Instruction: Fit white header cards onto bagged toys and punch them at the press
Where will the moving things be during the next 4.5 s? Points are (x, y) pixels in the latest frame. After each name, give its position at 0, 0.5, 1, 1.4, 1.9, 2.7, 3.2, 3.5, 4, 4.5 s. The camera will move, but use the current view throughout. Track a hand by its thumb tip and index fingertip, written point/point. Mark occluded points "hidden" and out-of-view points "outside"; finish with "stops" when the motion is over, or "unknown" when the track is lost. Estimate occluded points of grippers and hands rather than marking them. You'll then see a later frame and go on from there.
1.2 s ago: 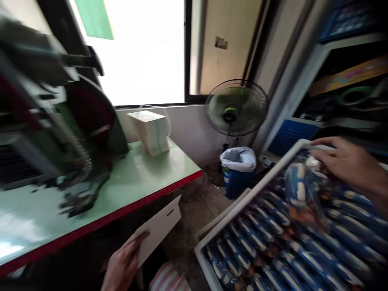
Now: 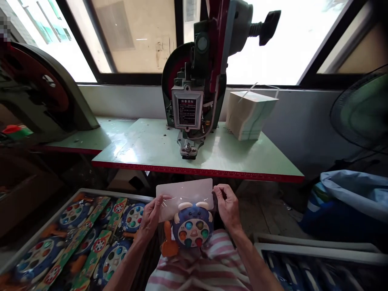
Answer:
bagged blue toy with orange hammer: (190, 229) (187, 225) stops
white header card with printed front: (185, 198) (175, 186) (180, 184) (181, 181) (180, 177) (181, 180) (182, 181) (184, 191) (181, 189) (182, 187)
left hand: (162, 196)/(170, 200) (154, 195)/(156, 182) (156, 192)/(154, 184) (155, 189)/(158, 189) (157, 188)/(159, 190) (157, 189)/(160, 183) (156, 190)/(155, 179) (157, 192)/(157, 183) (156, 194)/(159, 192) (161, 193)/(161, 189)
right hand: (216, 188)/(214, 192) (208, 181)/(206, 184) (205, 182)/(204, 185) (206, 182)/(205, 185) (208, 180)/(207, 184) (209, 180)/(208, 174) (209, 182)/(208, 172) (210, 185)/(209, 182) (208, 187)/(208, 186) (208, 186)/(210, 186)

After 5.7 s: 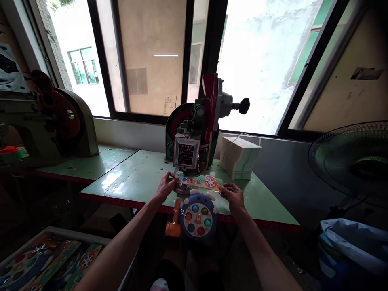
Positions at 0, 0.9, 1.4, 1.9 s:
bagged blue toy with orange hammer: (195, 217) (182, 213) (183, 214) (174, 214)
white header card with printed front: (198, 183) (184, 179) (182, 180) (173, 179)
left hand: (180, 177)/(175, 178) (165, 177)/(159, 178) (164, 178)/(160, 180) (163, 182)/(162, 186)
right hand: (219, 185)/(225, 187) (203, 179)/(209, 181) (202, 178)/(207, 180) (195, 187)/(191, 191)

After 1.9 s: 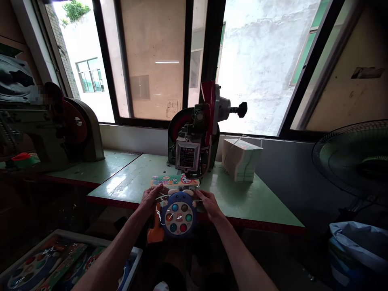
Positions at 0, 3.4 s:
bagged blue toy with orange hammer: (176, 215) (70, 277)
white header card with printed front: (175, 181) (96, 284)
left hand: (165, 184)/(165, 188) outside
right hand: (196, 188)/(193, 193) (157, 282)/(162, 276)

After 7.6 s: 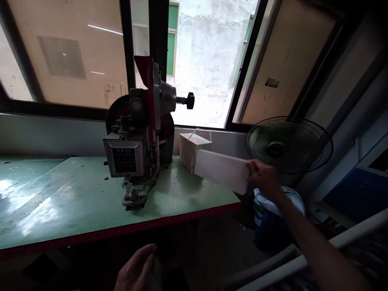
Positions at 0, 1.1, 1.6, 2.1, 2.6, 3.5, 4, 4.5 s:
bunch of white header cards: (222, 171) (205, 185) (201, 187) (200, 187) (198, 196) (196, 195) (193, 196) (207, 174)
left hand: (154, 258)/(157, 249) (198, 185)/(206, 177) (189, 171)/(183, 168) (196, 186)/(193, 179) (201, 203)/(196, 185) (190, 180)/(188, 171) (189, 178)/(187, 176) (199, 173)/(203, 165)
right hand: (247, 164)/(245, 167) (219, 182)/(221, 161) (209, 189)/(206, 181) (208, 186)/(205, 179) (204, 195)/(201, 183) (203, 167)/(200, 157) (201, 197)/(199, 187) (205, 176)/(200, 179)

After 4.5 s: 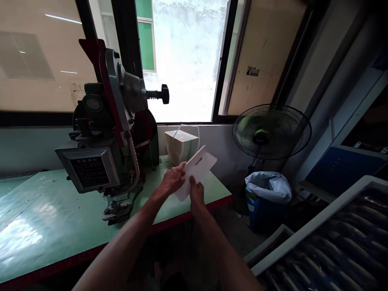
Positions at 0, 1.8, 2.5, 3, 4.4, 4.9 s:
bunch of white header cards: (194, 172) (184, 201) (183, 188) (183, 179) stops
left hand: (185, 173)/(189, 164) (172, 183)/(171, 169) (170, 177)/(169, 180) (169, 185)/(162, 177) (167, 197)/(162, 183) (166, 197)/(162, 185)

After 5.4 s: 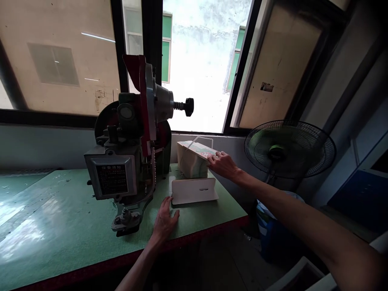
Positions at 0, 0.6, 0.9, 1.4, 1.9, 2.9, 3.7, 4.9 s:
bunch of white header cards: (199, 150) (233, 163) (213, 213) outside outside (19, 243) (26, 255) (38, 249)
left hand: (176, 209)/(173, 197) (174, 208)/(172, 196) (194, 229)/(193, 217) outside/(77, 290) outside/(11, 249) outside/(7, 210) (26, 261)/(33, 239) (21, 214)/(12, 196)
right hand: (211, 162)/(210, 158) (254, 164)/(255, 165) (248, 232)/(240, 224) outside (18, 258)/(19, 227) (40, 232)/(44, 220) (8, 233)/(13, 214) (40, 211)/(26, 195)

